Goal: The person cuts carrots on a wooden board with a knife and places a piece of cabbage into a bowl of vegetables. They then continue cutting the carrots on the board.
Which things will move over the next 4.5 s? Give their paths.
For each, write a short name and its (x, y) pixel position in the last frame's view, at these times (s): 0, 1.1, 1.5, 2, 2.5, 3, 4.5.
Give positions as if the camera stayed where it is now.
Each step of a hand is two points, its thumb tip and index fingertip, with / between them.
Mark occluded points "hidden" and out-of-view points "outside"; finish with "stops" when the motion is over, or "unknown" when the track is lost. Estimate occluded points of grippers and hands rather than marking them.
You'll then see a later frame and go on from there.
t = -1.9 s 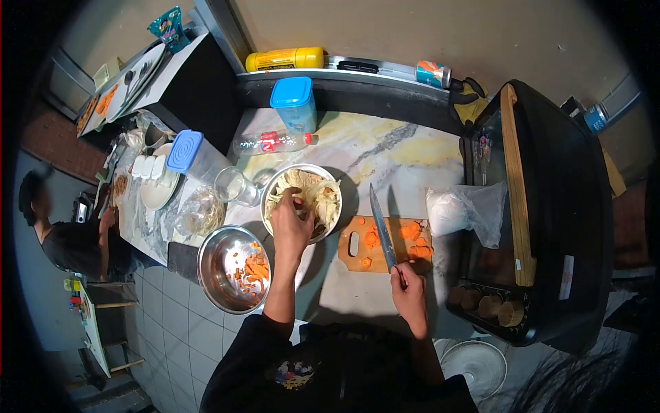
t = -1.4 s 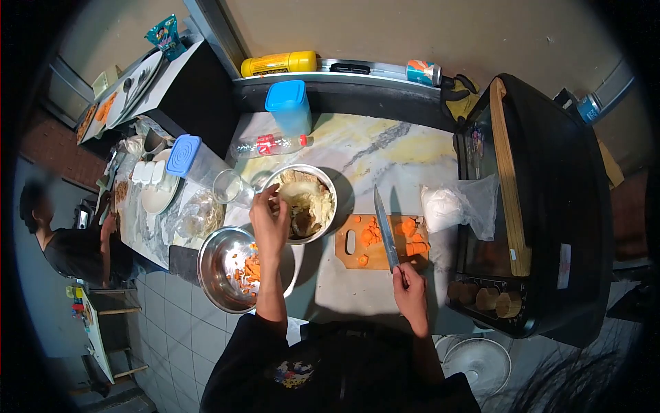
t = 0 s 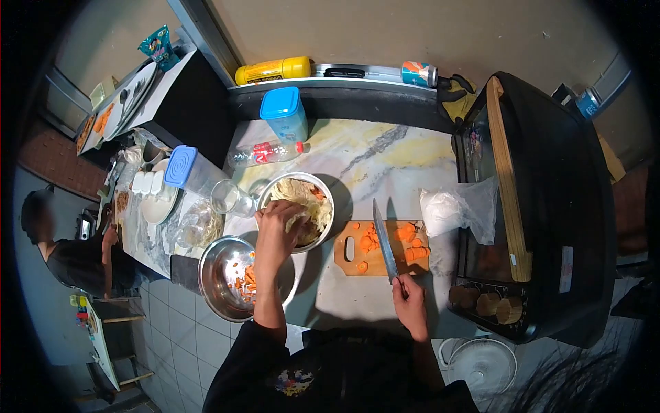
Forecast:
kitchen knife: (387, 251) (393, 254) (389, 254) (395, 255) (399, 265) (398, 261) (398, 254)
small pale cabbage piece: hidden (312, 206) (281, 193) (283, 196) (372, 238) (387, 250) (390, 257)
left hand: (303, 221)/(303, 211) (311, 212)/(312, 198) (282, 195)/(279, 183) (269, 198)/(276, 190) (364, 237)/(371, 229) (383, 255)/(389, 242) (390, 274)/(388, 251)
right hand: (395, 280)/(397, 288) (399, 282)/(400, 286) (395, 282)/(397, 286) (400, 285)/(401, 290) (399, 295)/(401, 295) (398, 291)/(401, 289) (394, 287)/(398, 277)

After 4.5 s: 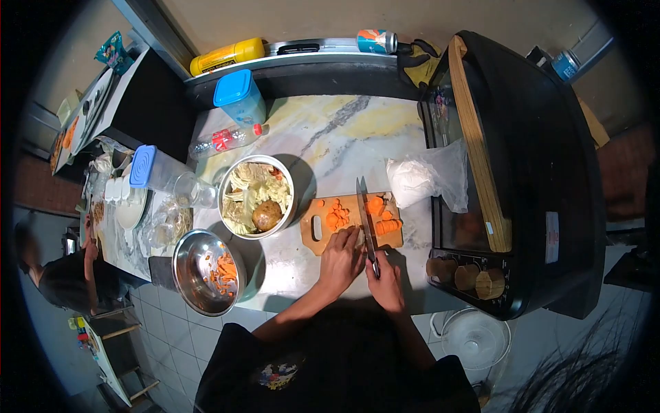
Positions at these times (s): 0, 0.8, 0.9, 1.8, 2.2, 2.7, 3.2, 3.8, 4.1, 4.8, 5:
right hand: (367, 264)/(371, 254) (372, 263)/(376, 249) (371, 262)/(376, 249) (372, 260)/(376, 262) (369, 257)/(374, 257) (368, 257)/(376, 254) (366, 255)/(377, 251) stops

